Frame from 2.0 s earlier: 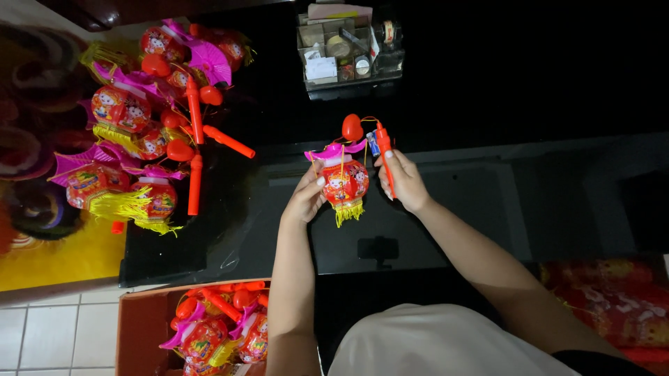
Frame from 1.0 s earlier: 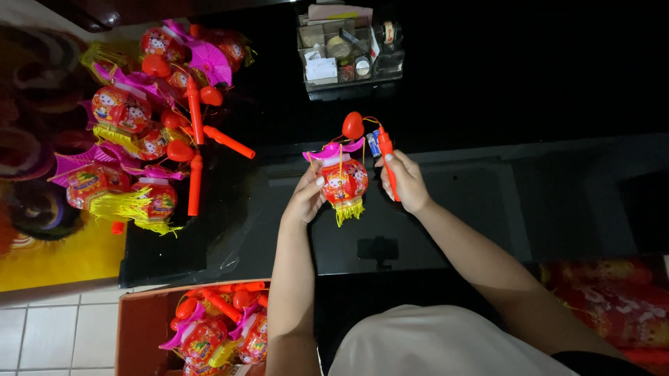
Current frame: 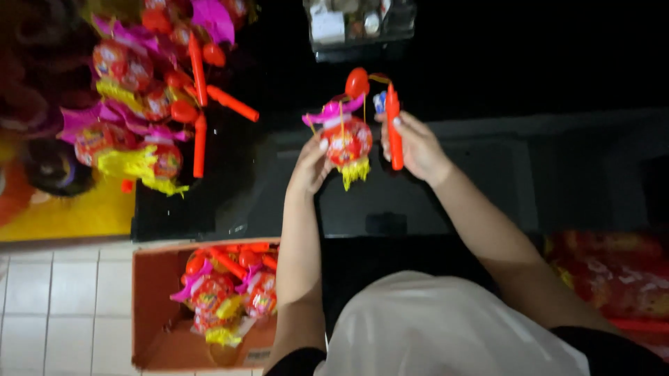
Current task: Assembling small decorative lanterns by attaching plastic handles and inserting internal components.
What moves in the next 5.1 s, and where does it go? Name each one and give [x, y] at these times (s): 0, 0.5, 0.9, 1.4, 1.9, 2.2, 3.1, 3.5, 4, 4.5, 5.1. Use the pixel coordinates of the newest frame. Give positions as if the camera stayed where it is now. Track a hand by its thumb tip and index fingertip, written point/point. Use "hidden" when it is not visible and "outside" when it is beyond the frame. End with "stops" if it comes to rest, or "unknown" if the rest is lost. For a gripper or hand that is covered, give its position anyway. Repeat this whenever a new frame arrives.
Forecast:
red lantern with pink roof and yellow tassel: [346, 140] [365, 162] [363, 170] [369, 177] [355, 179] [347, 173] [355, 175] [338, 174] [299, 160] [245, 157] [245, 157]
red plastic tube handle: [395, 132] [411, 152] [412, 159] [414, 170] [406, 165] [418, 158] [393, 145] [387, 142] [383, 146] [380, 146] [377, 144]
left hand: [326, 143]/[335, 128] [373, 190]/[355, 137] [373, 189]/[340, 128] [297, 184]/[348, 132] [367, 201]/[345, 137] [361, 195]/[334, 134] [322, 154]/[337, 155] [374, 195]/[328, 142] [322, 168]/[290, 163] [364, 178]/[362, 178] [357, 125]/[355, 107]
right hand: [394, 122]/[381, 118] [399, 162]/[404, 141] [405, 180]/[404, 169] [409, 187]/[404, 188] [401, 177]/[392, 185] [410, 170]/[407, 175] [388, 140]/[381, 130] [382, 132]/[374, 123] [373, 143]/[376, 130] [377, 138]/[368, 135] [375, 138]/[368, 138]

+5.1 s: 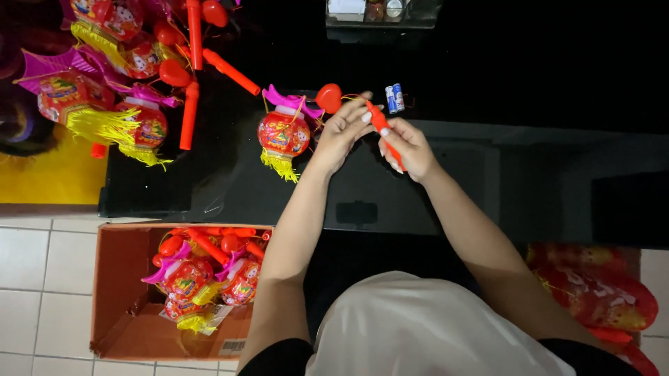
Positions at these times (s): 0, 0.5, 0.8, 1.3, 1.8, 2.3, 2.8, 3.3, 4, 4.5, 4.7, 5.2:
red plastic tube handle: [387, 138] [366, 115] [368, 120] [368, 115] [370, 115] [371, 116] [371, 116] [371, 116] [370, 117] [361, 112] [351, 117] [370, 132]
left hand: [371, 115]/[369, 95] [352, 101]/[357, 90] [343, 101]/[347, 89] [341, 100]/[344, 91] [343, 100]/[345, 93] [345, 101]/[346, 93] [343, 99]/[345, 93] [344, 99]/[344, 93] [344, 99]/[344, 94] [330, 96]/[331, 90] [322, 95]/[324, 91] [345, 106]/[347, 96]
right hand: [384, 131]/[377, 130] [382, 134]/[374, 127] [377, 135]/[378, 120] [391, 127]/[387, 113] [389, 128]/[390, 115] [385, 131]/[387, 118] [385, 128]/[391, 112] [385, 130]/[392, 114] [386, 130]/[390, 115] [379, 151]/[400, 114] [372, 155]/[383, 128] [386, 150]/[388, 157]

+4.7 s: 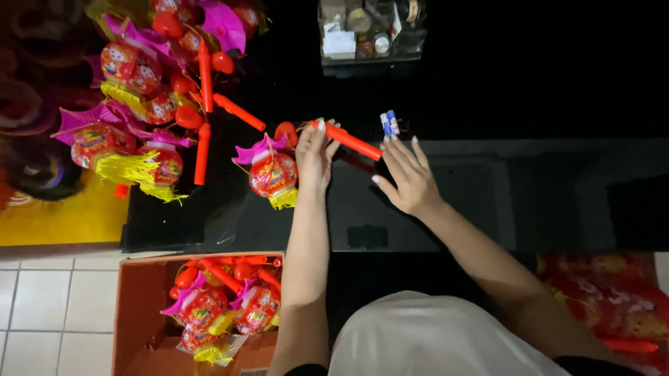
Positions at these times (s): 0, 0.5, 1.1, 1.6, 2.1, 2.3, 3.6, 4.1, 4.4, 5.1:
red plastic tube handle: [350, 142] [369, 155] [378, 146] [346, 152] [358, 155] [357, 154] [367, 163] [368, 162] [368, 163] [366, 158]
blue and white AA battery: [393, 122] [393, 122] [393, 122] [393, 122] hidden hidden [410, 116] [411, 115] [407, 118] [395, 127]
left hand: [322, 125]/[324, 121] [344, 133]/[345, 124] [343, 131]/[344, 131] [345, 134]/[336, 133] [363, 139]/[353, 134] [361, 138]/[352, 134] [381, 157]/[366, 143] [381, 159]/[366, 144] [382, 160]/[366, 146] [377, 155]/[361, 143]
right hand: [373, 176]/[381, 150] [386, 170]/[389, 176] [388, 162]/[396, 155] [383, 122]/[395, 91] [385, 126]/[393, 121] [381, 125]/[391, 123] [401, 120]/[396, 111] [401, 119]/[396, 110] [399, 120]/[394, 111] [387, 131]/[383, 114]

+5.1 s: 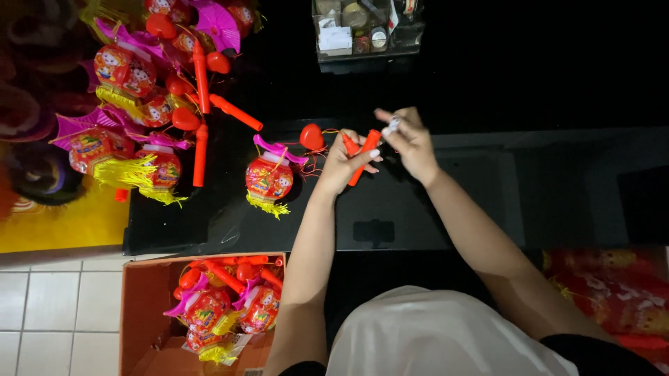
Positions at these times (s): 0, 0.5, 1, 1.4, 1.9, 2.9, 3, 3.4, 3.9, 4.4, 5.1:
red plastic tube handle: [364, 158] [366, 162] [359, 151] [372, 134] [373, 138] [375, 140] [375, 142] [379, 147] [382, 150] [384, 153] [381, 140]
blue and white AA battery: [393, 125] [391, 125] [363, 123] hidden hidden hidden hidden hidden hidden hidden hidden
left hand: [375, 154]/[359, 142] [380, 158]/[363, 145] [363, 144]/[348, 140] [350, 113]/[348, 114] [350, 120]/[350, 113] [360, 129]/[355, 113] [361, 131]/[357, 114] [364, 132]/[359, 115] [365, 134]/[361, 117] [367, 138]/[363, 121] [370, 131]/[364, 114]
right hand: [385, 130]/[380, 113] [390, 124]/[389, 110] [369, 145]/[370, 114] [378, 148]/[373, 121] [373, 149]/[369, 130] [370, 151]/[377, 136] [380, 142]/[375, 142] [380, 144]/[372, 139] [383, 140]/[370, 137] [384, 140]/[372, 151] [374, 146]/[379, 130]

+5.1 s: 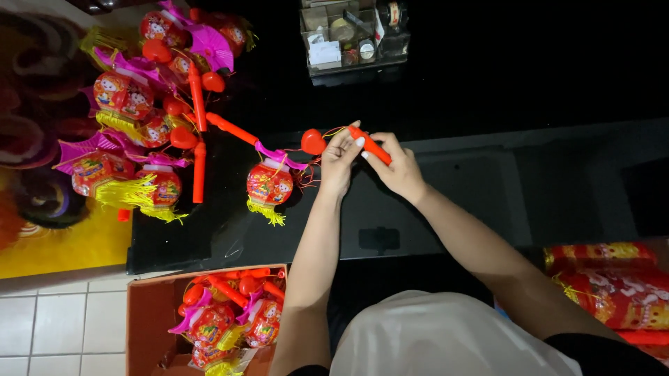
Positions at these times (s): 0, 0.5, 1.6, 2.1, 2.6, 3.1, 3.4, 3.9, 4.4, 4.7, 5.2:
red lantern with pink roof and yellow tassel: [270, 185] [270, 185] [350, 157] [358, 169] [360, 171] [352, 165] [367, 175] [364, 198] [362, 175] [350, 177] [371, 192]
red plastic tube handle: [373, 148] [373, 149] [396, 149] [390, 158] [389, 161] [390, 156] [400, 155] [412, 207] [398, 198] [425, 172] [414, 165]
left hand: [362, 140]/[356, 124] [367, 140]/[360, 131] [338, 157]/[350, 147] [344, 164]/[353, 153] [348, 166]/[355, 155] [366, 200]/[351, 155] [361, 196]/[368, 172] [346, 215]/[354, 183] [371, 177]/[356, 149] [331, 164]/[360, 162] [377, 228]/[358, 169]
right hand: [368, 155]/[371, 138] [370, 150]/[372, 146] [402, 135]/[387, 142] [390, 142]/[377, 143] [388, 146]/[376, 145] [387, 167]/[380, 151] [409, 169]/[392, 166] [417, 213]/[398, 203] [395, 197]/[379, 182] [424, 147]/[408, 166] [403, 195]/[396, 171]

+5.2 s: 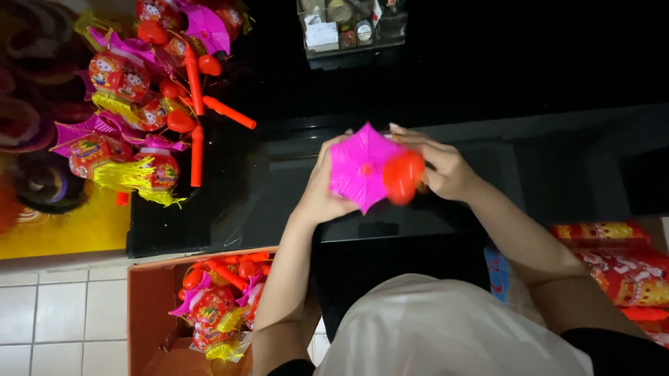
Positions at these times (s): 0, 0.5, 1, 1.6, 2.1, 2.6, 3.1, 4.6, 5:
red lantern with pink roof and yellow tassel: [368, 169] [319, 149] [285, 149] stops
red plastic tube handle: [410, 141] [402, 138] [388, 140] [387, 136] [377, 129] stops
left hand: [373, 205]/[354, 145] [329, 161]/[303, 137] [314, 152]/[310, 149] [379, 125]/[380, 111] [363, 120]/[364, 106] [357, 117]/[358, 105] [355, 118]/[356, 105] [349, 115]/[352, 105] [349, 115]/[352, 107]
right hand: [399, 171]/[393, 148] [404, 135]/[396, 119] [384, 125]/[374, 129] [383, 129]/[378, 129] [378, 135]/[373, 125] [382, 132]/[383, 128] [383, 134]/[385, 132] [384, 133]/[386, 123] [385, 130]/[383, 132]

